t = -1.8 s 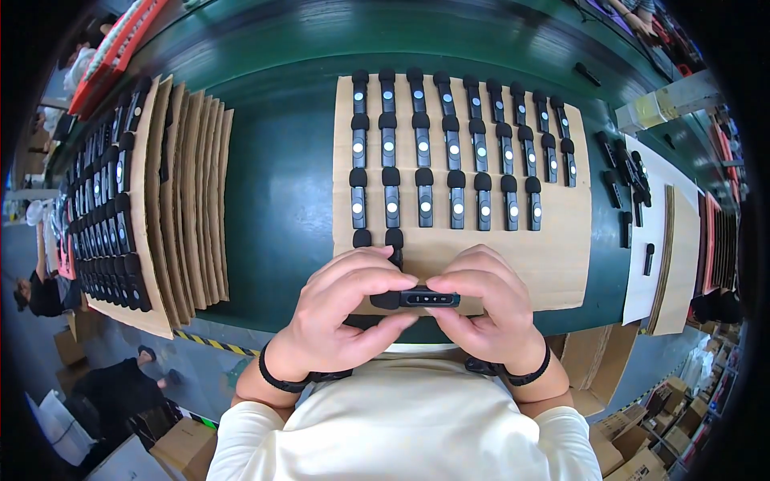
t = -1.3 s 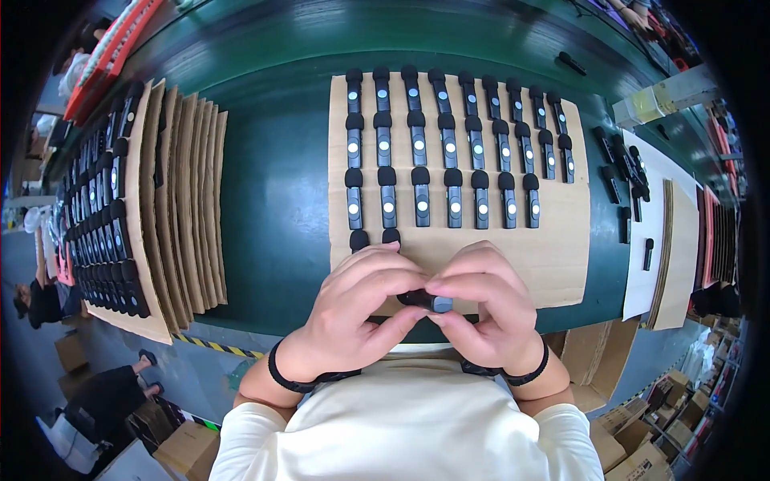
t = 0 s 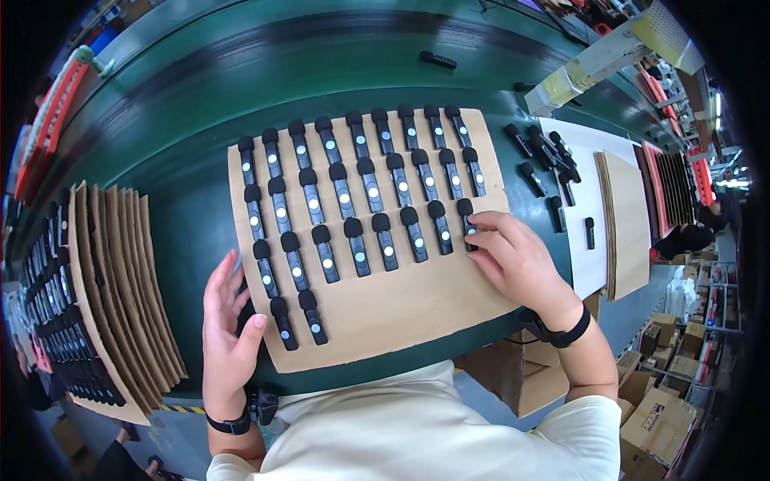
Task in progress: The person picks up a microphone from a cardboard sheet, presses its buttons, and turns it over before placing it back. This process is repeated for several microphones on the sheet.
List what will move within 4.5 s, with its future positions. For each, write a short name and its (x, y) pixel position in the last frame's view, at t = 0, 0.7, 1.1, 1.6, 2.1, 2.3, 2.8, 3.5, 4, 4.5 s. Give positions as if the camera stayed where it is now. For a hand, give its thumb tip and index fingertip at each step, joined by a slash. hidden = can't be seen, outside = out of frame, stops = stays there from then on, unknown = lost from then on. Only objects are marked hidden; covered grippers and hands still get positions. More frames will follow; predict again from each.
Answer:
small black microphone: (438, 59) (438, 59) (419, 45) (400, 327) (350, 350) (348, 350) (344, 355) (337, 356) (364, 348) (503, 231)
left hand: (264, 313)/(228, 255) (211, 291)/(197, 260) (207, 298)/(201, 271) (277, 341)/(263, 315) (343, 361)/(337, 327) (344, 359)/(339, 329) (340, 357)/(338, 337) (350, 356)/(341, 335) (347, 349)/(343, 331) (251, 321)/(246, 306)
right hand: (482, 255)/(479, 241) (456, 73)/(445, 66) (453, 79)/(442, 70) (419, 331)/(414, 303) (368, 356)/(356, 329) (367, 353)/(360, 330) (364, 353)/(354, 331) (364, 351)/(361, 333) (380, 346)/(371, 331) (513, 253)/(516, 241)

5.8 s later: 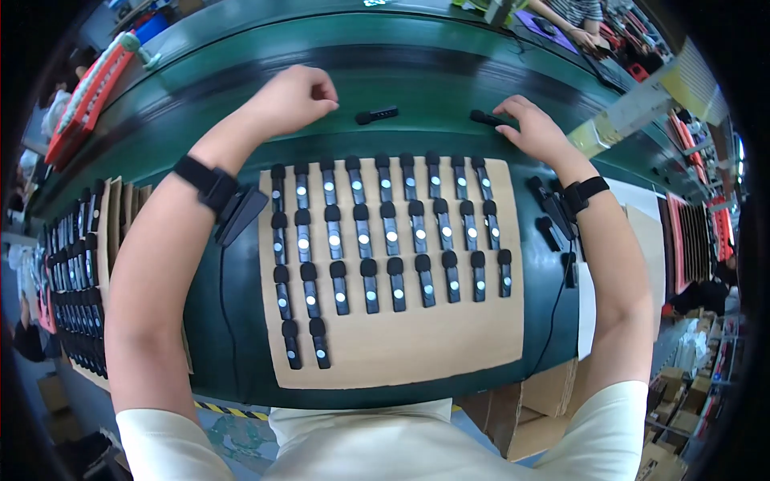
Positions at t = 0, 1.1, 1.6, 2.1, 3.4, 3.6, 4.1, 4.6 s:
small black microphone: (377, 114) (305, 198) (305, 374) (316, 372) (340, 367) (339, 377) (345, 382) (346, 344)
small black microphone: (491, 119) (440, 368) (359, 387) (332, 384) (338, 385) (342, 386) (347, 390) (377, 353)
left hand: (330, 103)/(325, 98) (256, 185)/(292, 175) (303, 385)/(292, 359) (314, 384)/(304, 361) (342, 383)/(341, 352) (344, 387)/(340, 362) (345, 392)/(345, 375) (345, 380)/(349, 369)
right hand: (504, 129)/(502, 114) (493, 338)/(498, 302) (389, 379)/(390, 356) (375, 380)/(376, 356) (363, 383)/(355, 355) (359, 381)/(351, 359) (363, 383)/(357, 376) (400, 366)/(399, 361)

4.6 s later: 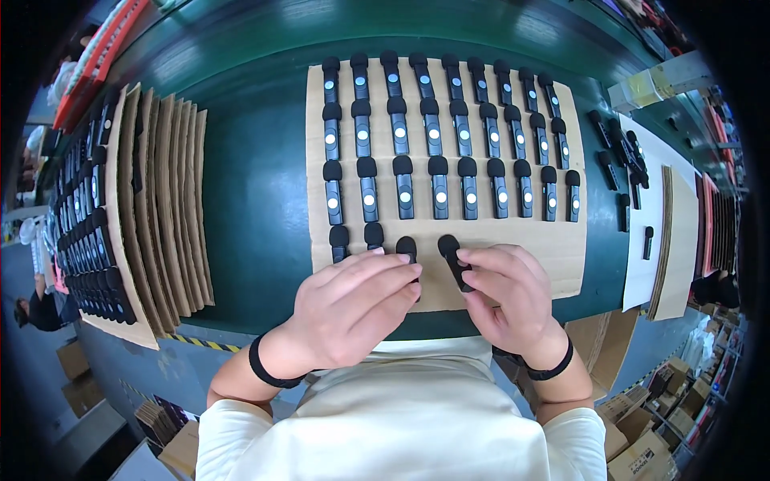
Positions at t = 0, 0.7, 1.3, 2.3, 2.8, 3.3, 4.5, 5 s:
small black microphone: (408, 257) (412, 242) stops
small black microphone: (456, 262) (450, 242) stops
small black microphone: (608, 170) (608, 170) (608, 170) (450, 295) (441, 293) (440, 295) (454, 304) (479, 262)
left hand: (402, 303)/(411, 288) (408, 295)/(415, 280) (377, 290)/(381, 276) (426, 313)/(427, 274) (419, 302)/(427, 273) (420, 304)/(428, 278) (428, 302)/(436, 280) (357, 258)/(349, 232)
right hand: (464, 289)/(469, 279) (454, 286)/(450, 274) (613, 197)/(621, 178) (447, 312)/(453, 275) (440, 303)/(451, 272) (440, 302)/(450, 278) (455, 310)/(457, 289) (482, 296)/(482, 287)

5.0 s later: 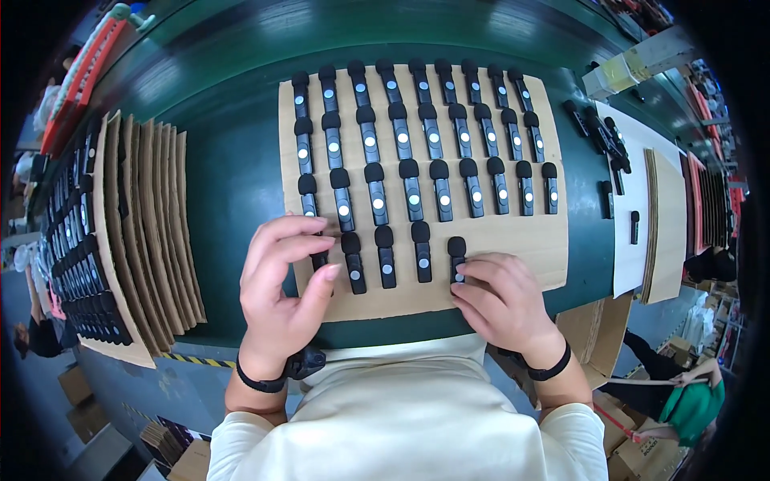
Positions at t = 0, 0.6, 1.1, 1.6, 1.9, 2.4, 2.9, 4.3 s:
small black microphone: (458, 263) (454, 247) stops
small black microphone: (606, 200) (606, 200) (610, 202) (452, 296) (421, 297) (422, 299) (427, 301) (484, 259)
left hand: (336, 267)/(326, 243) (325, 260)/(320, 240) (331, 263)/(325, 245) (421, 310)/(430, 274) (411, 310)/(419, 277) (404, 307)/(414, 288) (406, 302)/(416, 281) (329, 267)/(331, 238)
right hand: (466, 296)/(464, 287) (537, 249)/(545, 229) (605, 220)/(612, 210) (464, 308)/(477, 274) (436, 311)/(446, 275) (431, 308)/(443, 275) (438, 315)/(448, 288) (487, 291)/(488, 278)

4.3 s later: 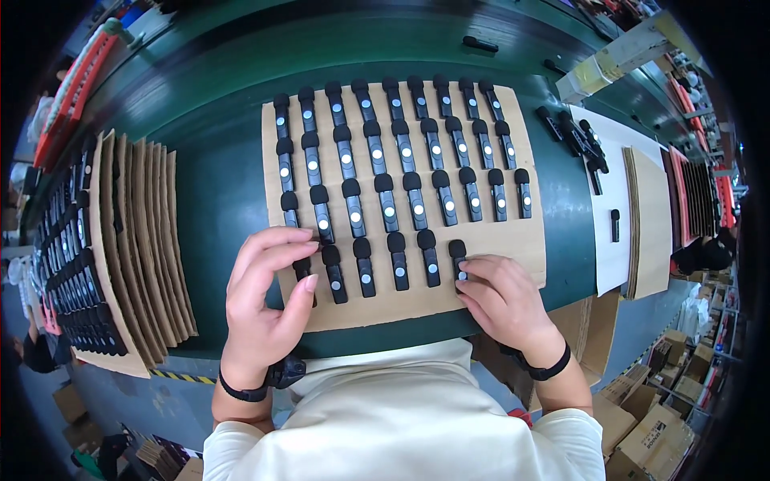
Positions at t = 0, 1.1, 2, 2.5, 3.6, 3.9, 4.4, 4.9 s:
small black microphone: (480, 43) (480, 43) (439, 30) (406, 198) (347, 316) (342, 313) (368, 311) (385, 306)
small black microphone: (555, 67) (540, 54) (521, 49) (539, 245) (416, 306) (411, 304) (408, 298) (400, 314)
left hand: (310, 278)/(311, 250) (388, 24)/(383, 17) (416, 43)/(420, 34) (393, 216)/(400, 173) (353, 325)/(346, 301) (352, 321)/(347, 297) (363, 317)/(367, 300) (375, 314)/(385, 296)
right hand: (467, 297)/(465, 283) (549, 75)/(548, 67) (521, 71)/(517, 56) (508, 259)/(519, 220) (416, 315)/(425, 291) (419, 315)/(426, 291) (432, 309)/(425, 278) (413, 314)/(406, 294)

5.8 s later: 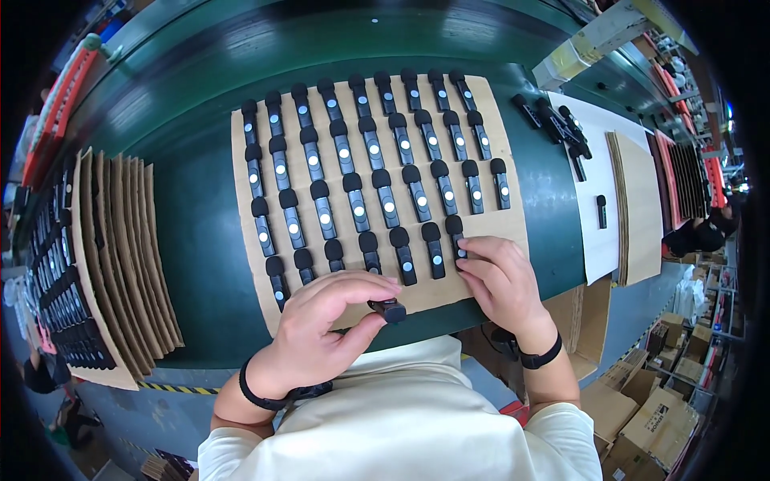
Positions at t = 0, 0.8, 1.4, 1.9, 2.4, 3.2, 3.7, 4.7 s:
small black microphone: (387, 309) (493, 250) (481, 238) stops
small black microphone: hidden hidden hidden hidden (526, 74) (473, 50) (356, 309) (364, 310)
left hand: (371, 317)/(388, 296) (349, 309)/(342, 293) unknown
right hand: (466, 277)/(468, 265) (503, 270)/(508, 259) (492, 270)/(492, 264) (558, 140)/(556, 126) (528, 63)/(525, 62) (488, 41)/(478, 34) (374, 303)/(349, 278) (373, 318)/(365, 290)

